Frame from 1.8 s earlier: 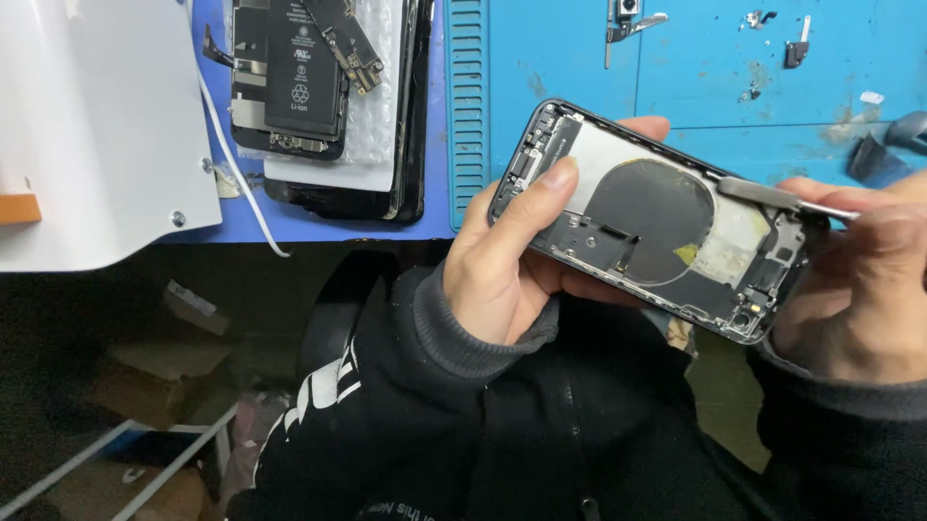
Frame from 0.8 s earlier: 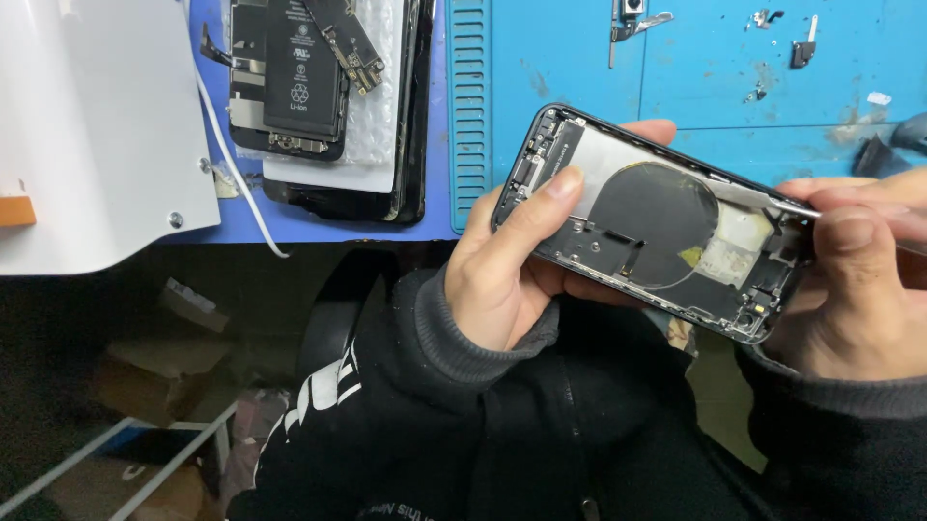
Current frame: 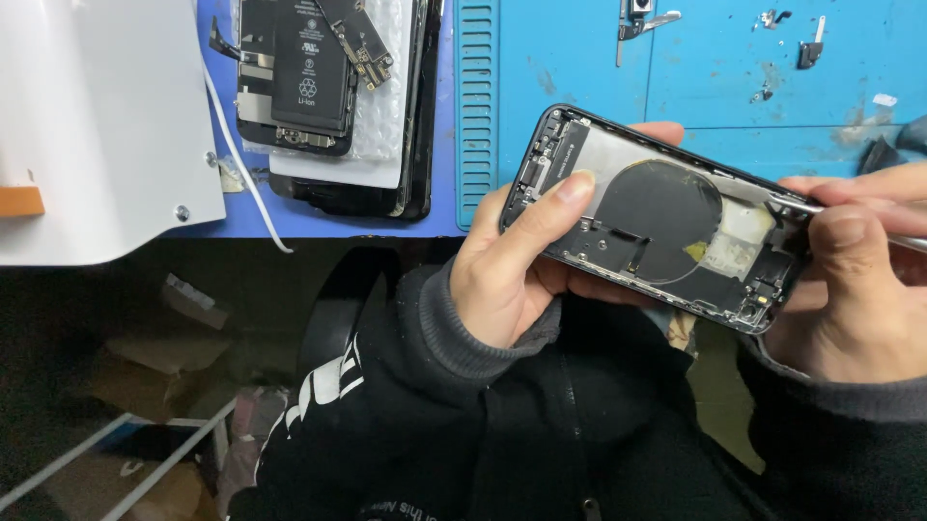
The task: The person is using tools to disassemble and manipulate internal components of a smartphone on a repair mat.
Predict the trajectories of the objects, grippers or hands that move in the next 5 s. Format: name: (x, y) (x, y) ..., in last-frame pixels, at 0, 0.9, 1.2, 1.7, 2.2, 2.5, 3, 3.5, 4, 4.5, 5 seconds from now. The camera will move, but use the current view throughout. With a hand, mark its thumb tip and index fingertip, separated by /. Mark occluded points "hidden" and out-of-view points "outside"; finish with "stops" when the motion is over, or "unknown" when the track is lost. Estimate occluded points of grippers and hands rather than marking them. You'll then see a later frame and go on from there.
metal pry tool: (808, 210) (850, 206) (813, 203) (802, 205) (818, 209) (804, 215) (821, 227) (812, 221) (810, 218) (813, 219) (819, 223)
right hand: (838, 226)/(839, 219) (920, 237)/(881, 214) (891, 220)/(857, 224) (888, 185)/(864, 199) (908, 229)/(851, 209) (892, 237)/(851, 239) (858, 264)/(846, 237) (900, 276)/(852, 259) (892, 259)/(814, 220) (908, 243)/(824, 216) (917, 253)/(850, 235)

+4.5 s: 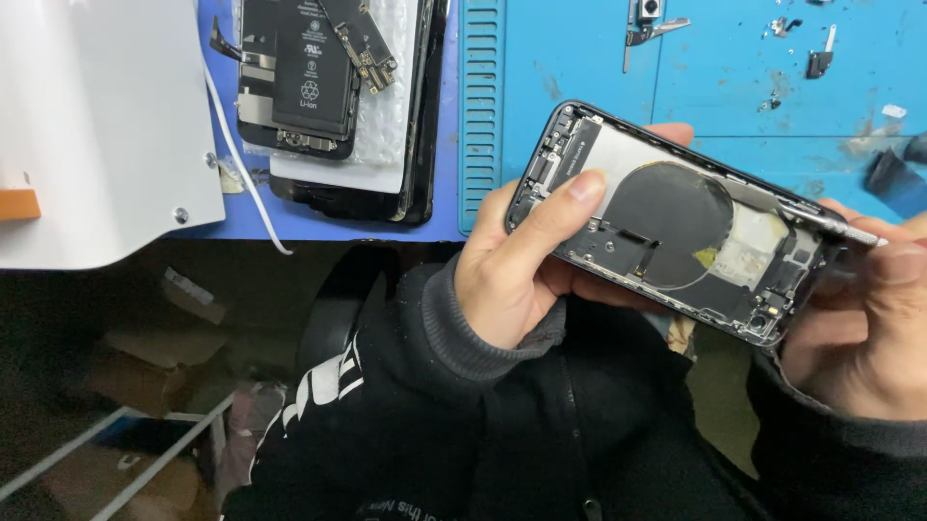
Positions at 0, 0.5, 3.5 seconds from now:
metal pry tool: (823, 221) (827, 225) (836, 236)
left hand: (588, 180)/(657, 159) (589, 178)/(655, 162) (592, 177)/(673, 149)
right hand: (921, 247)/(833, 219) outside/(858, 238) (916, 266)/(904, 262)

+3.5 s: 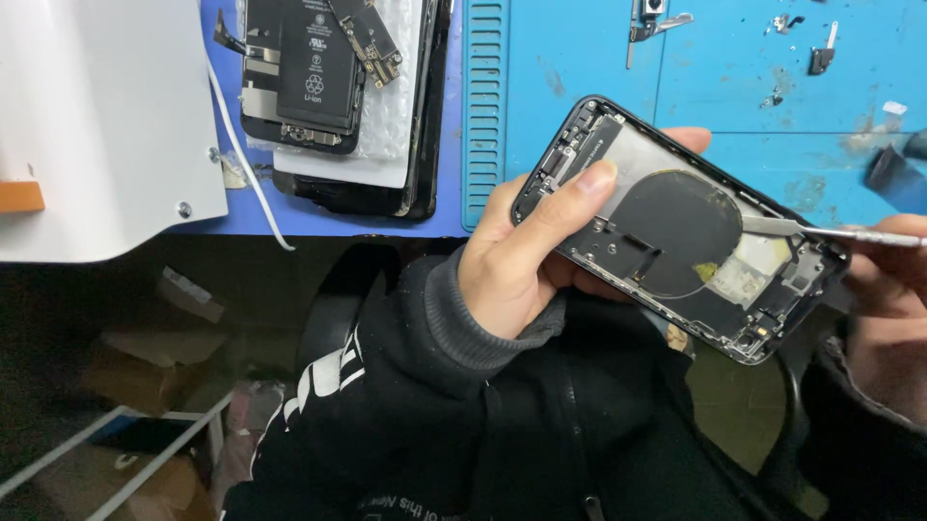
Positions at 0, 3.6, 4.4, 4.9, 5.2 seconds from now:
black phone rear housing: (679, 229) (642, 232) (644, 228) (643, 215) (648, 214)
thin blue plastic pry sheet: (898, 179) outside (775, 224) (734, 213) (729, 210)
left hand: (597, 168)/(678, 141) (574, 178)/(633, 140) (594, 197)/(644, 156) (603, 202)/(652, 185) (607, 202)/(655, 178)
right hand: (917, 263)/(905, 258) outside (822, 240)/(808, 218) (771, 227)/(812, 224) (752, 229)/(788, 185)

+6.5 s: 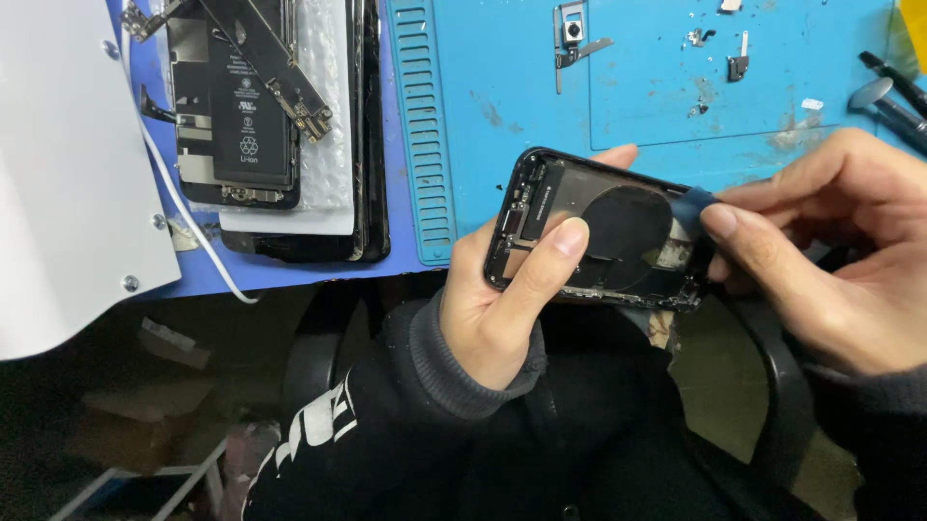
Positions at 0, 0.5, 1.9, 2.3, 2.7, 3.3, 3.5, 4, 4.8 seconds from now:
black phone rear housing: (605, 230) (604, 241) (598, 249) (596, 248) (600, 249) (595, 247) stops
thin blue plastic pry sheet: (691, 207) (679, 201) (671, 212) (672, 216) (666, 214) (666, 211) (664, 211) (661, 209) (656, 213)
right hand: (718, 212)/(746, 208) (700, 209)/(744, 205) (689, 216)/(691, 209) (691, 226)/(698, 210) (685, 219)/(685, 200) (690, 219)/(689, 199) (683, 219)/(685, 197) (679, 215)/(683, 199) (676, 225)/(680, 202)

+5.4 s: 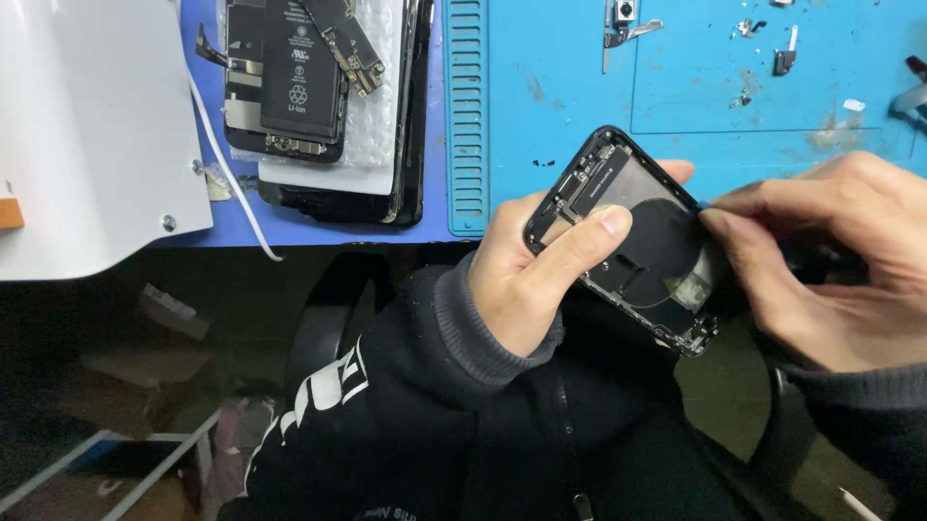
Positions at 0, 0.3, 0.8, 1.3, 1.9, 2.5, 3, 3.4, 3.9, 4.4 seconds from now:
black phone rear housing: (632, 240) (635, 242) (641, 239) (646, 233) (647, 229) (648, 226) (645, 225) (649, 221) stops
thin blue plastic pry sheet: (702, 208) (705, 215) (716, 220) (724, 222) (731, 219) (731, 213) (724, 222) (730, 224) (725, 230) (724, 234)
left hand: (618, 211)/(665, 189) (618, 215)/(665, 193) (606, 202)/(656, 177) (611, 203)/(656, 178) (610, 205)/(658, 177) (614, 206)/(658, 175) (612, 203)/(655, 170) (614, 199)/(657, 165) stops
right hand: (720, 219)/(735, 206) (721, 219)/(728, 202) (740, 233)/(750, 217) (745, 237)/(760, 216) (759, 241)/(760, 204) (761, 226)/(774, 202) (746, 232)/(752, 202) (746, 246)/(763, 188) (756, 244)/(770, 223) (752, 244)/(762, 215)

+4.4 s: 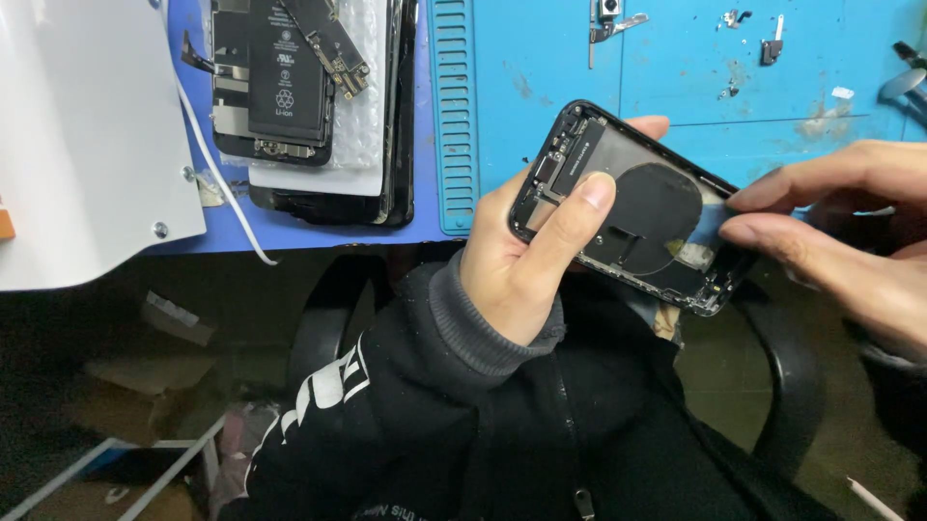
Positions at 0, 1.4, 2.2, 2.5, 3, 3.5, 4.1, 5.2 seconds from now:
black phone rear housing: (637, 208) (639, 202) (643, 216) (643, 217) (639, 227) (637, 227) (631, 223) (622, 219)
thin blue plastic pry sheet: (713, 223) (720, 208) (719, 194) (717, 195) (715, 205) (703, 202) (693, 199) (679, 196)
left hand: (599, 186)/(639, 153) (607, 191)/(641, 158) (613, 202)/(648, 169) (612, 200)/(646, 168) (615, 205)/(651, 173) (614, 202)/(647, 172) stops
right hand: (741, 232)/(750, 202) (746, 206)/(768, 204) (739, 189)/(775, 182) (740, 195)/(755, 177) (736, 205)/(738, 188) (725, 198)/(724, 178) (716, 195)/(715, 174) (706, 189)/(706, 177)

